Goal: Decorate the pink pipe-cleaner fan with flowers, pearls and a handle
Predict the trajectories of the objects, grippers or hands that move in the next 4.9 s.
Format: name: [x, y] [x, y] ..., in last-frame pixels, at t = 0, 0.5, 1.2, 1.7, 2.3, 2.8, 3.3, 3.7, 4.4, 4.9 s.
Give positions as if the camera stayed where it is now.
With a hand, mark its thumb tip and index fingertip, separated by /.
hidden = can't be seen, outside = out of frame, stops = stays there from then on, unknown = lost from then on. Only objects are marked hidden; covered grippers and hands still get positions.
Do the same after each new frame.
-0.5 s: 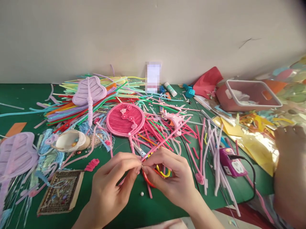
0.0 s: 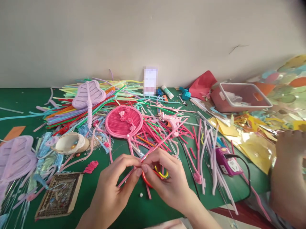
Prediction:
round pink pipe-cleaner fan: [124, 122] [124, 122] [124, 122] [124, 122] [117, 117] [120, 112] stops
pink hot glue gun: [171, 121] [171, 121] [171, 117] [188, 100] [175, 79] [193, 108] [196, 116] [194, 116] [193, 117] [195, 117]
light blue tassel: hidden [133, 180] [108, 191] [118, 178] hidden hidden hidden hidden hidden hidden
left hand: [138, 169]/[141, 169] [120, 178]/[118, 183] [116, 165]/[115, 170] [124, 158]/[122, 162] [103, 160]/[107, 164] [124, 128]/[124, 134] [132, 130]/[130, 136] stops
right hand: [145, 166]/[145, 170] [177, 122]/[175, 122] [169, 123]/[175, 121] [181, 108]/[189, 108] [167, 90]/[178, 91] [181, 120]/[197, 134] [187, 127]/[201, 143] [188, 127]/[202, 144] stops

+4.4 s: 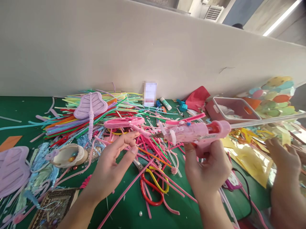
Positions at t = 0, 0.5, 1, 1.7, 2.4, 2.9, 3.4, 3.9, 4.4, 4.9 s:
round pink pipe-cleaner fan: [124, 123] [124, 122] [122, 125] [118, 128] [143, 92] [156, 91] [160, 91] stops
pink hot glue gun: [192, 133] [195, 134] [173, 128] [162, 131] stops
left hand: [137, 147]/[135, 152] [136, 147]/[134, 151] [131, 156]/[129, 160] [114, 174]/[116, 174] [105, 169]/[107, 178] [114, 155]/[116, 164] [117, 156]/[119, 163] [115, 153]/[118, 162] [115, 154]/[118, 161] [116, 152]/[119, 159]
right hand: [189, 143]/[201, 160] [188, 144]/[201, 160] [170, 128]/[173, 132] [110, 148]/[117, 160] [120, 130]/[121, 140] [132, 122]/[131, 131] stops

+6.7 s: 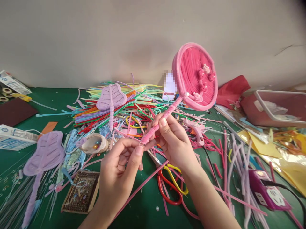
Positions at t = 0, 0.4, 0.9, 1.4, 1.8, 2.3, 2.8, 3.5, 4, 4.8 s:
round pink pipe-cleaner fan: [196, 77] [196, 76] outside [128, 21] [124, 39] [94, 39] [116, 76] [113, 70] stops
light blue tassel: [127, 164] [128, 162] [136, 164] [144, 167] hidden hidden hidden hidden hidden hidden
left hand: [140, 146]/[142, 153] [143, 149]/[142, 147] [124, 129]/[128, 122] [148, 94]/[152, 90] [150, 106]/[149, 105] [138, 99]/[135, 98] [129, 104]/[134, 98] [131, 101]/[137, 98] stops
right hand: [159, 119]/[155, 127] [159, 118]/[155, 126] [154, 92]/[156, 106] [138, 119]/[142, 130] [140, 127]/[140, 137] [151, 140]/[147, 137] [145, 146]/[144, 142] [149, 143]/[147, 147] stops

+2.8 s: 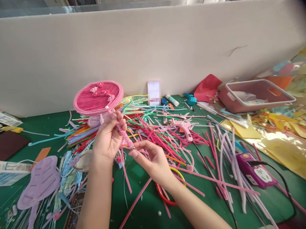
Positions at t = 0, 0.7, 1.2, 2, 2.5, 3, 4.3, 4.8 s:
round pink pipe-cleaner fan: [99, 98] [95, 94] [93, 93] [94, 94] [94, 94] [87, 89] [79, 79] [78, 79]
left hand: [115, 118]/[117, 113] [116, 115]/[120, 112] [116, 115]/[119, 113] [117, 116]/[120, 113] [118, 116]/[120, 113] [119, 113]/[118, 112] [122, 114]/[121, 113] [121, 114]/[121, 112]

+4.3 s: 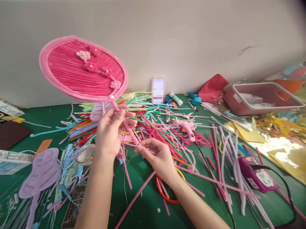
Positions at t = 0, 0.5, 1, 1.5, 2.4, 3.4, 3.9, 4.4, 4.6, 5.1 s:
round pink pipe-cleaner fan: [84, 69] [83, 69] [108, 53] [114, 85] hidden [122, 102] stops
light blue tassel: hidden hidden hidden [135, 168] hidden [129, 162] [128, 166] stops
left hand: [127, 109]/[126, 108] [127, 109]/[126, 108] [136, 113]/[136, 110] [98, 127]/[130, 129] [114, 173]/[130, 170] [126, 187]/[131, 180] [118, 190]/[126, 193] [116, 190]/[124, 205] [117, 191]/[125, 206] unknown
right hand: [137, 147]/[139, 148] [138, 150]/[139, 143] [130, 104]/[130, 107] [114, 109]/[119, 116] unknown

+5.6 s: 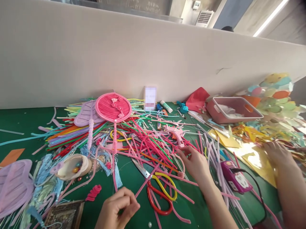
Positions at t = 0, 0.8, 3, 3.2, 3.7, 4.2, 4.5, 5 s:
long pink pipe cleaner: [152, 174] [143, 174] [145, 180] [144, 167] [151, 164] stops
left hand: [139, 199]/[130, 218] [130, 189]/[130, 188] unknown
right hand: [176, 149]/[177, 152] [153, 168]/[153, 161] [179, 171]/[178, 178] [180, 169]/[181, 178] [194, 169]/[188, 167] [209, 163]/[208, 164] [200, 150]/[202, 148] [208, 154]/[201, 150]

